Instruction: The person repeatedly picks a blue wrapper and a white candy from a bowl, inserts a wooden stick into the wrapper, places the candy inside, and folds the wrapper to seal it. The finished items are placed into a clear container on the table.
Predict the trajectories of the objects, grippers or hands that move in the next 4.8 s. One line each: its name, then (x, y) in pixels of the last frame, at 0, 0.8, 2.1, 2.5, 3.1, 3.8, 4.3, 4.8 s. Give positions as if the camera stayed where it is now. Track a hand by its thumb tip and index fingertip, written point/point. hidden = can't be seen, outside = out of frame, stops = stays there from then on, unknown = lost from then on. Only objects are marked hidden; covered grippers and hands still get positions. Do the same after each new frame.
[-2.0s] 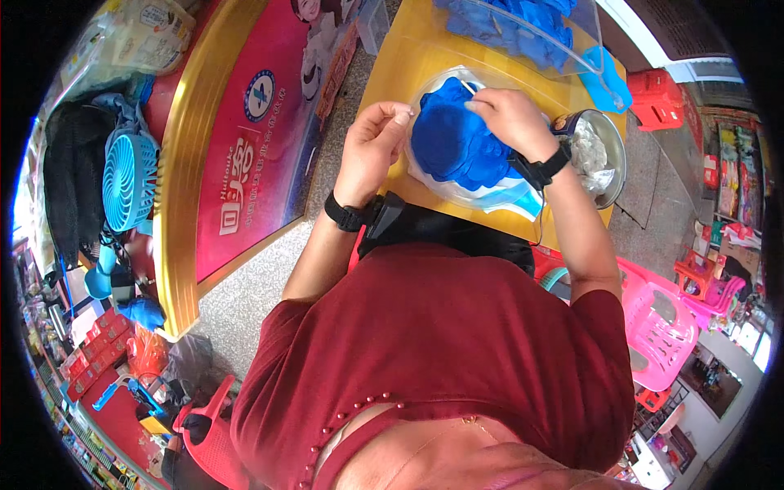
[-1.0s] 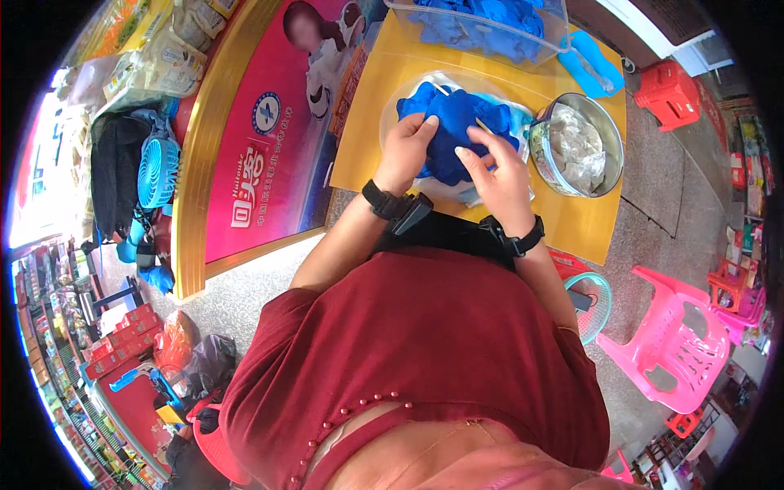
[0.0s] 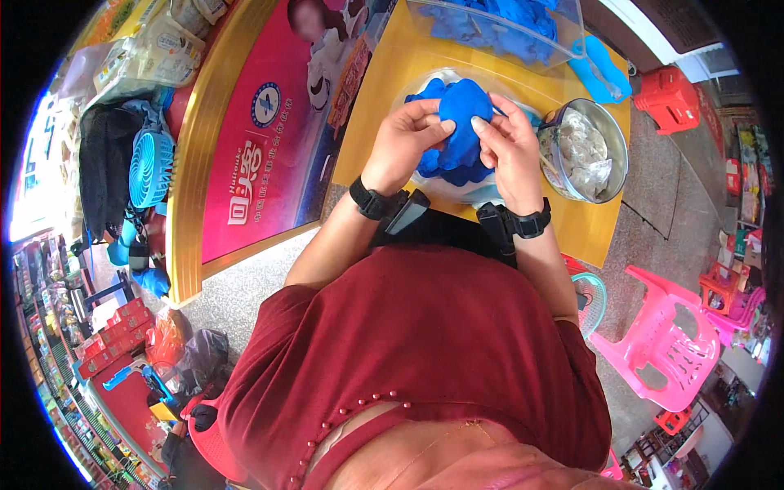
blue fabric wrapper: (463, 115) (466, 124) (459, 137) (464, 139) (465, 142) (461, 148) (457, 149) (451, 150)
left hand: (451, 120)/(451, 109) (463, 127)/(461, 113) (458, 120)/(462, 110) (471, 145)/(471, 119) (458, 130)/(454, 109) (460, 135)/(453, 111) (455, 130)/(449, 103) (442, 120)/(439, 109)
right hand: (478, 122)/(490, 97) (477, 125)/(476, 128) (468, 141)/(467, 129) (484, 129)/(475, 132) (483, 129)/(477, 130) (472, 134)/(468, 137) (470, 134)/(464, 139) (462, 133)/(463, 137)

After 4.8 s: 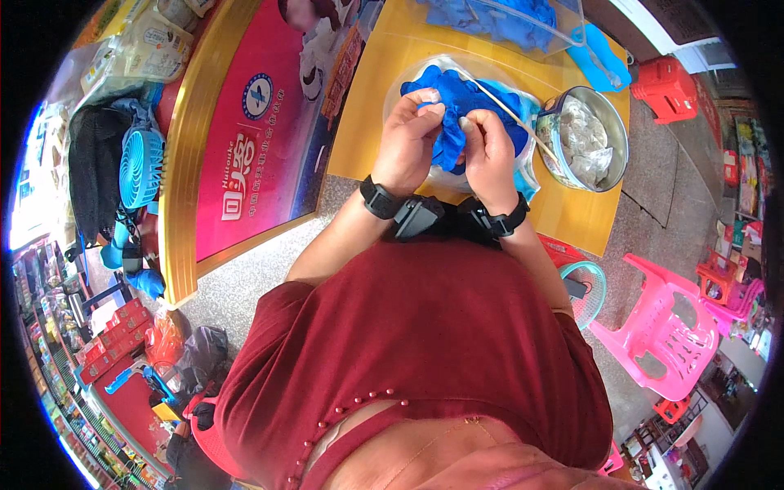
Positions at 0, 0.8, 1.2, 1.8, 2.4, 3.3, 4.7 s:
blue fabric wrapper: (450, 138) (452, 140) (453, 150) (456, 145) (449, 148) (454, 148) (420, 114)
wooden stick: (511, 115) (511, 115) (511, 115) (511, 115) (511, 115) (511, 115) (489, 100)
left hand: (440, 108)/(437, 97) (447, 125)/(446, 97) (447, 123)/(454, 105) (471, 145)/(468, 119) (437, 116)/(443, 88) (453, 128)/(466, 120) (408, 92)/(427, 83)
right hand: (461, 121)/(463, 125) (469, 124)/(466, 129) (466, 129)/(462, 131) (464, 139)/(467, 130) (454, 148)/(457, 147) (475, 126)/(472, 128) (508, 134)/(508, 122)

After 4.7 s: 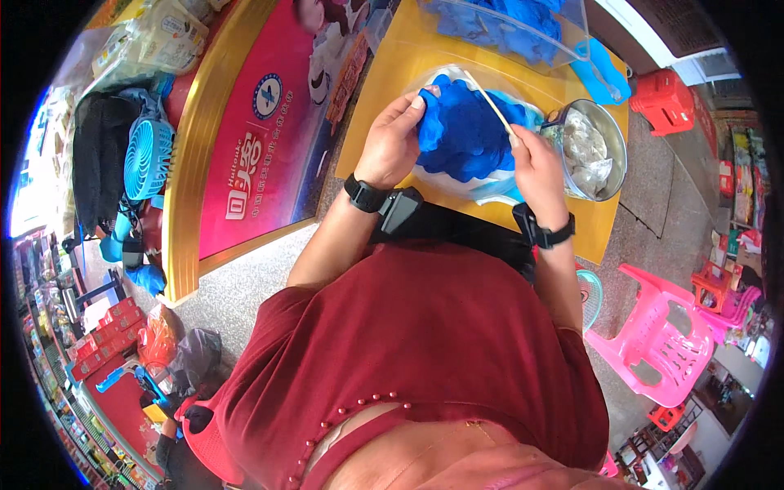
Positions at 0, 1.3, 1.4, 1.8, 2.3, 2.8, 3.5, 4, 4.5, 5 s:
blue fabric wrapper: (429, 120) (424, 111) (422, 108) (438, 122) (458, 130) (465, 148) (471, 124) (472, 126) (489, 132) (498, 135)
wooden stick: (495, 109) (474, 146) (475, 146) (480, 157) (479, 160) (484, 177) (491, 169) (490, 164) (492, 178) (498, 174)
left hand: (418, 99)/(437, 90) (413, 89)/(426, 82) (408, 87)/(423, 82) (431, 101)/(444, 97) (449, 110)/(458, 124) (461, 124)/(469, 144) (474, 120)/(476, 135) (458, 95)/(474, 109) (484, 113)/(493, 116) (488, 117)/(497, 120)
right hand: (513, 142)/(513, 131) (503, 177)/(498, 166) (504, 177)/(498, 166) (496, 175)/(492, 164) (485, 170)/(474, 165) (485, 185)/(478, 177) (497, 178)/(478, 174) (496, 180)/(480, 173) (496, 179)/(477, 177) (500, 179)/(489, 167)

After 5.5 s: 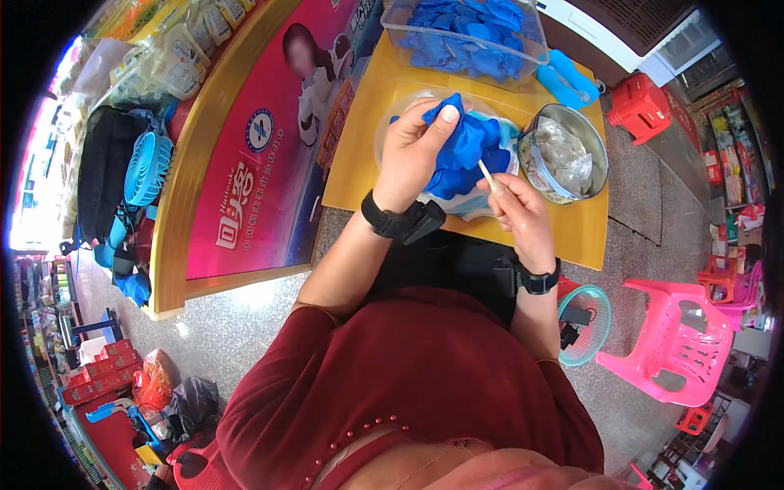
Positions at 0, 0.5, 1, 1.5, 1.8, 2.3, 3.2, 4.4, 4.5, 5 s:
blue fabric wrapper: (457, 136) (453, 120) (460, 125) (470, 135) (464, 135) (464, 135) (473, 114) (475, 145) (473, 147) (465, 148)
wooden stick: (488, 176) (479, 156) (481, 162) (495, 163) (490, 166) (482, 171) (491, 166) (499, 166) (495, 169) (489, 173)
left hand: (451, 109)/(466, 110) (446, 113)/(458, 97) (454, 117)/(455, 101) (466, 126)/(470, 135) (462, 122)/(467, 132) (456, 113)/(470, 130) (467, 126)/(472, 118) (468, 127)/(468, 133) (468, 129)/(468, 134) (458, 117)/(461, 104)
right hand: (497, 186)/(481, 188) (495, 180)/(487, 173) (491, 180)/(483, 173) (502, 177)/(490, 173) (496, 179)/(483, 175) (493, 184)/(481, 185) (499, 179)/(487, 180) (504, 179)/(502, 170) (501, 180)/(490, 176) (495, 176)/(478, 180)

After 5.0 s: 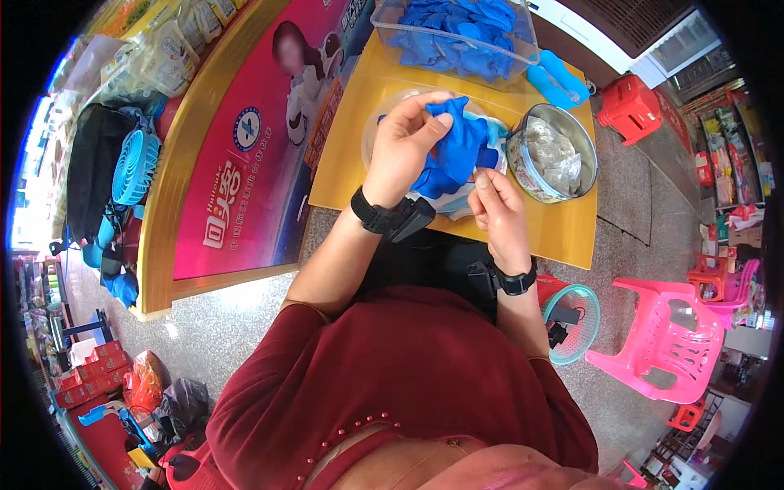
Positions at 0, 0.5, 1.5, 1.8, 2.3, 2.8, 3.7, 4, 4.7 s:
blue fabric wrapper: (452, 147) (452, 149) (424, 153) (425, 164) (445, 140) (430, 129) (454, 140) (468, 134) (460, 145)
wooden stick: (477, 173) (475, 178) (468, 165) (463, 181) (475, 159) (465, 149) hidden hidden (483, 181)
left hand: (446, 116)/(449, 103) (442, 112)/(444, 111) (444, 125)/(457, 115) (452, 138)/(463, 126) (446, 104)/(465, 118) (418, 94)/(420, 119) (448, 114)/(438, 108) (473, 152)/(460, 129) (442, 138)/(444, 130)
right hand: (483, 175)/(465, 179) (476, 180)/(461, 180) (495, 190)/(493, 184) (495, 197)/(494, 190) (489, 178)/(480, 177) (482, 175)/(470, 179) (460, 154)/(465, 160) (473, 158)/(477, 160) (529, 142)/(527, 138)

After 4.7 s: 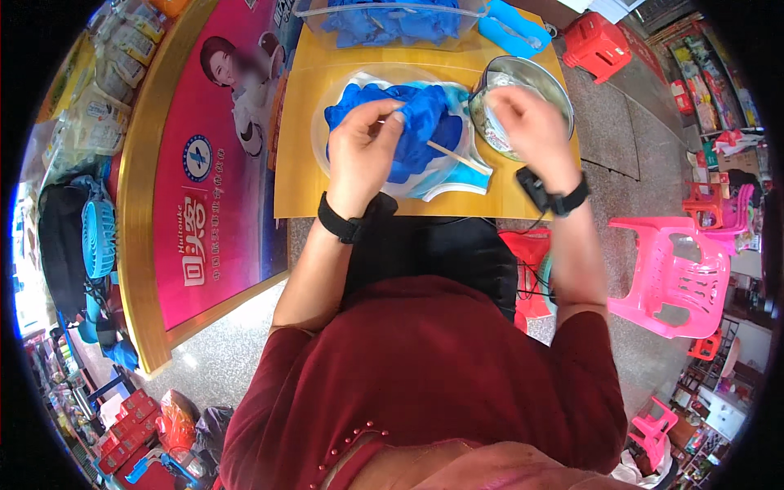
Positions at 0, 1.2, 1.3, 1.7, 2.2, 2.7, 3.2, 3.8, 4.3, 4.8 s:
blue fabric wrapper: (418, 121) (396, 111) (398, 112) (405, 112) (414, 96) (419, 86) (419, 87) (426, 95) (423, 91) (444, 92)
small white translucent packet: hidden (516, 104) (514, 102) (501, 113) (418, 137) (429, 134) (420, 130) (434, 132) (431, 142) (444, 136)
left hand: (397, 118)/(397, 108) (379, 99)/(375, 97) (380, 98)/(377, 98) (393, 98)/(384, 102) (399, 109)/(400, 98) (405, 107)/(409, 95) (407, 108)/(406, 98) (422, 118)/(421, 109) (421, 115)/(424, 106) (433, 122)/(431, 109)
right hand: (495, 103)/(492, 99) (525, 105)/(529, 96) (521, 102)/(528, 94) (509, 107)/(492, 86) (420, 118)/(418, 105) (424, 113)/(427, 103) (427, 112)/(422, 105) (434, 107)/(445, 101) (437, 112)/(435, 111) (446, 110)/(451, 108)

